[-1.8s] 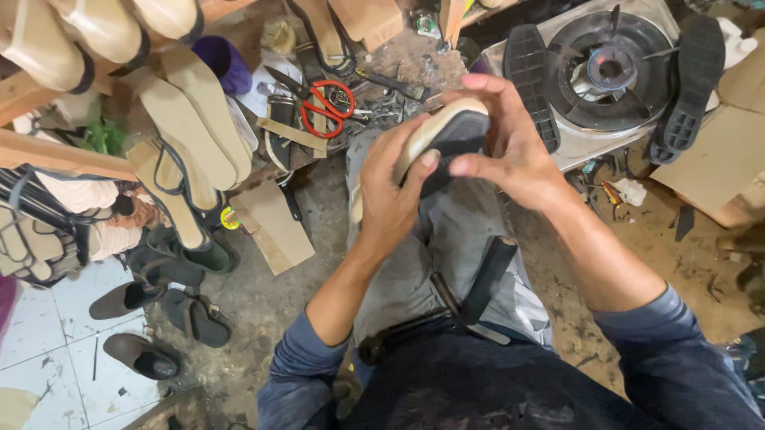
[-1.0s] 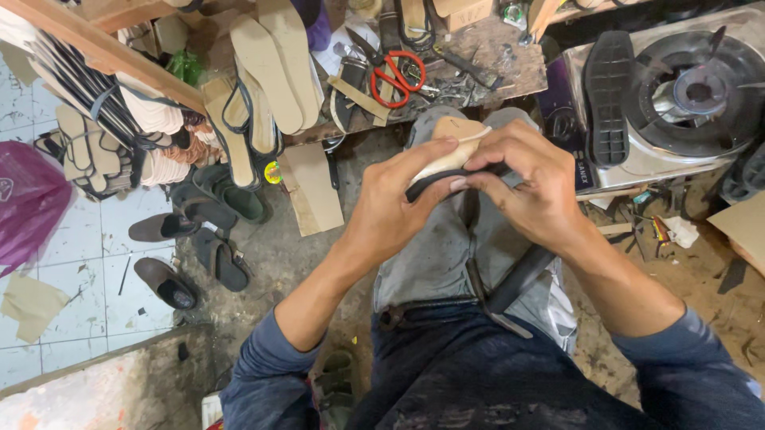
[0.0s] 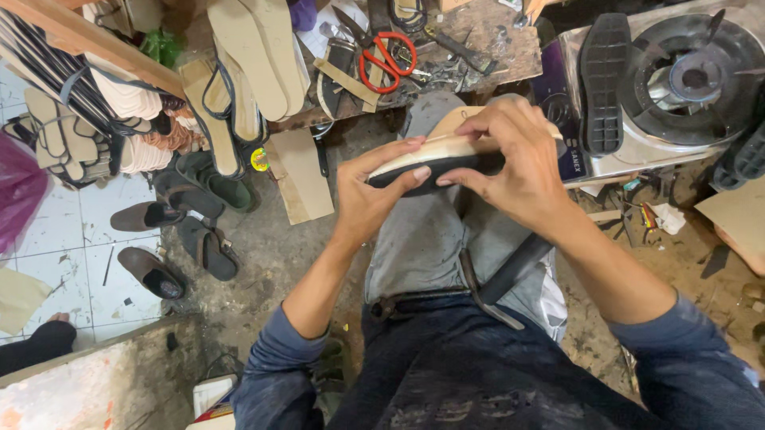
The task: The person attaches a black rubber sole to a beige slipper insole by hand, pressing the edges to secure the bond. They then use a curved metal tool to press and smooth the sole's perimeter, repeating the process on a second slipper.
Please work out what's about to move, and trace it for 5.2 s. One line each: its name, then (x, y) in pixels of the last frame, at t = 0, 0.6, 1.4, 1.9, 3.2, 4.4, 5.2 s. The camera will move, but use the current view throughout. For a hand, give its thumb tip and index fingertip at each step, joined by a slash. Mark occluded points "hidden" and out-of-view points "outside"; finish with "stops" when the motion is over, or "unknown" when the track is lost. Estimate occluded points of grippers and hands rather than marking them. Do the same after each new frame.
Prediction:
beige shoe on a last with black sole: (454, 155) (493, 162) (538, 95) (512, 101) (477, 125) (438, 118) (426, 121)
left hand: (420, 173)/(416, 146) (490, 199)/(487, 179) (532, 123)/(519, 109) (510, 132)/(498, 116) (454, 157)/(446, 121) (388, 148)/(393, 120) (362, 132)/(363, 109)
right hand: (448, 183)/(472, 137) (538, 191)/(549, 169) (571, 127)/(571, 88) (530, 133)/(532, 92) (477, 150)/(473, 111) (431, 149)/(422, 110) (424, 159)/(420, 93)

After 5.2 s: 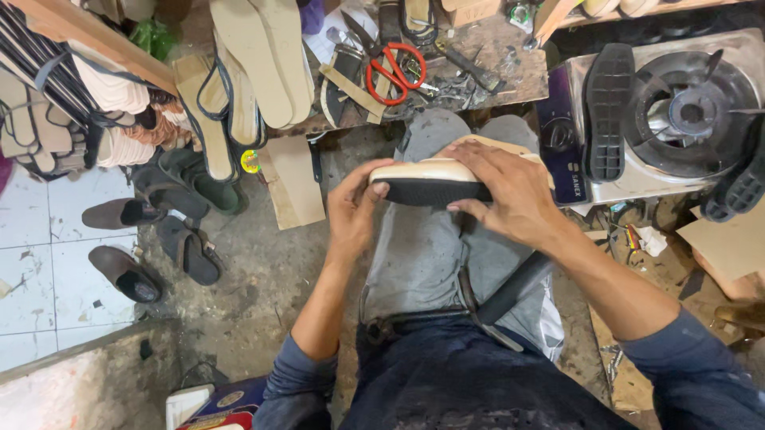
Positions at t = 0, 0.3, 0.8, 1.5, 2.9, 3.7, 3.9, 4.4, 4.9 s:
beige shoe on a last with black sole: (457, 174) (451, 176) (492, 163) (464, 142) (486, 165) (482, 248) (485, 264) (482, 270) (481, 256)
curved metal cobbler's hammer with black handle: (502, 299) (502, 299) (502, 299) (502, 299) (502, 299) (522, 303) (577, 346) (574, 293) (578, 284)
left hand: (389, 180)/(389, 156) (442, 174)/(429, 132) (488, 142)/(483, 109) (460, 139)/(443, 95) (446, 187)/(442, 155) (486, 214)/(467, 136) (495, 232)/(479, 163) (499, 179)/(510, 183) (488, 156)/(514, 190)
right hand: (452, 211)/(453, 148) (458, 214)/(486, 139) (507, 143)/(504, 102) (468, 147)/(482, 101) (486, 242)/(511, 176) (527, 353)/(522, 345) (576, 378)/(550, 322) (586, 272)/(565, 255) (549, 231)/(538, 220)

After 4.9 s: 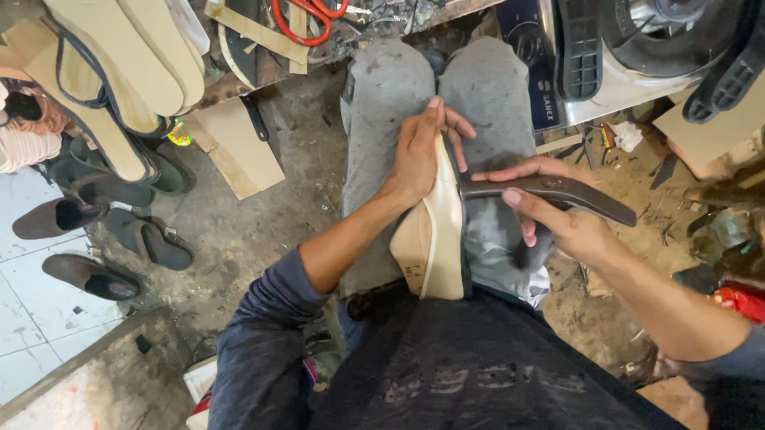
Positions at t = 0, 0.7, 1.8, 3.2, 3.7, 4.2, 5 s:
beige shoe on a last with black sole: (436, 221) (434, 197) (492, 291) (485, 315) (505, 339) (497, 338) (495, 343)
curved metal cobbler's hammer with black handle: (547, 201) (539, 159) (646, 341) outside outside outside outside
left hand: (431, 103)/(467, 137) (436, 86)/(468, 126) (483, 235)/(553, 196) (473, 276)/(583, 188) (558, 304)/(620, 226) (556, 315)/(636, 217) (556, 309)/(629, 232)
right hand: (504, 197)/(492, 181) (514, 160)/(502, 148) (631, 303)/(606, 260) (595, 379)/(579, 329) (577, 428)/(627, 392) (576, 315)/(496, 314) (583, 309)/(527, 346)

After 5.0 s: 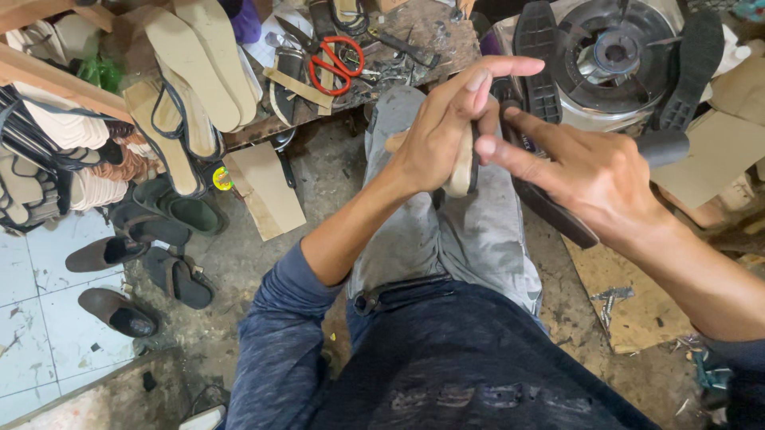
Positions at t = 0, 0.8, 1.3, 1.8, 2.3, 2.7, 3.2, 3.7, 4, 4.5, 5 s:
beige shoe on a last with black sole: (461, 161) (454, 162) (459, 157) (473, 150) (471, 166) (456, 180) (433, 167) (444, 202) (446, 199) (445, 187) (444, 183)
curved metal cobbler's hammer with black handle: (568, 191) (560, 167) (579, 166) (589, 183) (564, 189) (597, 226) (581, 211) (561, 284) (578, 301) (559, 282) (540, 251)
left hand: (479, 82)/(529, 70) (475, 82)/(528, 61) (483, 90)/(528, 42) (490, 73)/(511, 21) (489, 86)/(520, 49) (492, 151)/(536, 129) (468, 171)/(497, 139) (456, 207)/(463, 198) (456, 213)/(458, 207) (461, 217)/(442, 204) (464, 219)/(434, 201)
right hand: (525, 153)/(475, 136) (517, 133)/(460, 122) (528, 134)/(537, 98) (557, 169)/(559, 152) (562, 187)/(549, 159) (541, 226)/(538, 200) (528, 227)/(519, 206) (547, 280)/(533, 261) (541, 290)/(534, 277) (527, 272)/(524, 260) (515, 230)/(514, 222)

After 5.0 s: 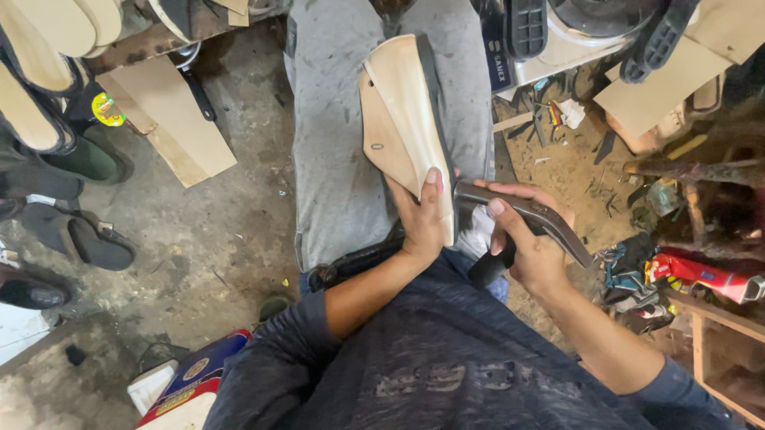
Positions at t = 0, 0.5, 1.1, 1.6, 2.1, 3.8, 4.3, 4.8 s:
beige shoe on a last with black sole: (409, 129) (407, 135) (406, 153) (403, 159) (399, 129) outside outside (376, 26)
curved metal cobbler's hammer with black handle: (521, 221) (512, 149) (507, 125) (507, 144) (502, 95) (494, 325) stops
left hand: (433, 176)/(396, 149) (434, 180)/(399, 154) (426, 189)/(406, 154) (406, 98)/(401, 76) (404, 75)/(407, 59) outside (411, 52)/outside (335, 72)/outside
right hand: (496, 198)/(494, 186) (470, 138)/(470, 131) (484, 106)/(467, 98) (495, 134)/(480, 121) (482, 86)/(473, 79) unknown

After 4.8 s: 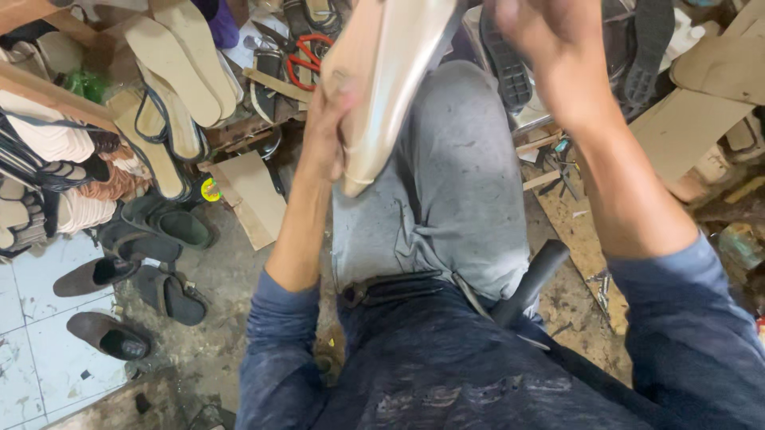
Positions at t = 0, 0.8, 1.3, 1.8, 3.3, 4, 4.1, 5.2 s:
beige shoe on a last with black sole: (388, 74) (406, 176) (409, 167) (404, 154) (416, 121) (406, 119) (404, 120) (424, 181)
curved metal cobbler's hammer with black handle: (516, 301) (514, 194) (485, 106) (474, 84) (508, 147) (518, 115) (515, 110) (524, 218)
left hand: (362, 100)/(353, 60) (406, 123)/(418, 114) (413, 124)/(422, 118) (412, 121)/(420, 114) (419, 112)/(411, 111) (409, 131)/(400, 128) (407, 135)/(398, 131) (428, 205)/(415, 192)

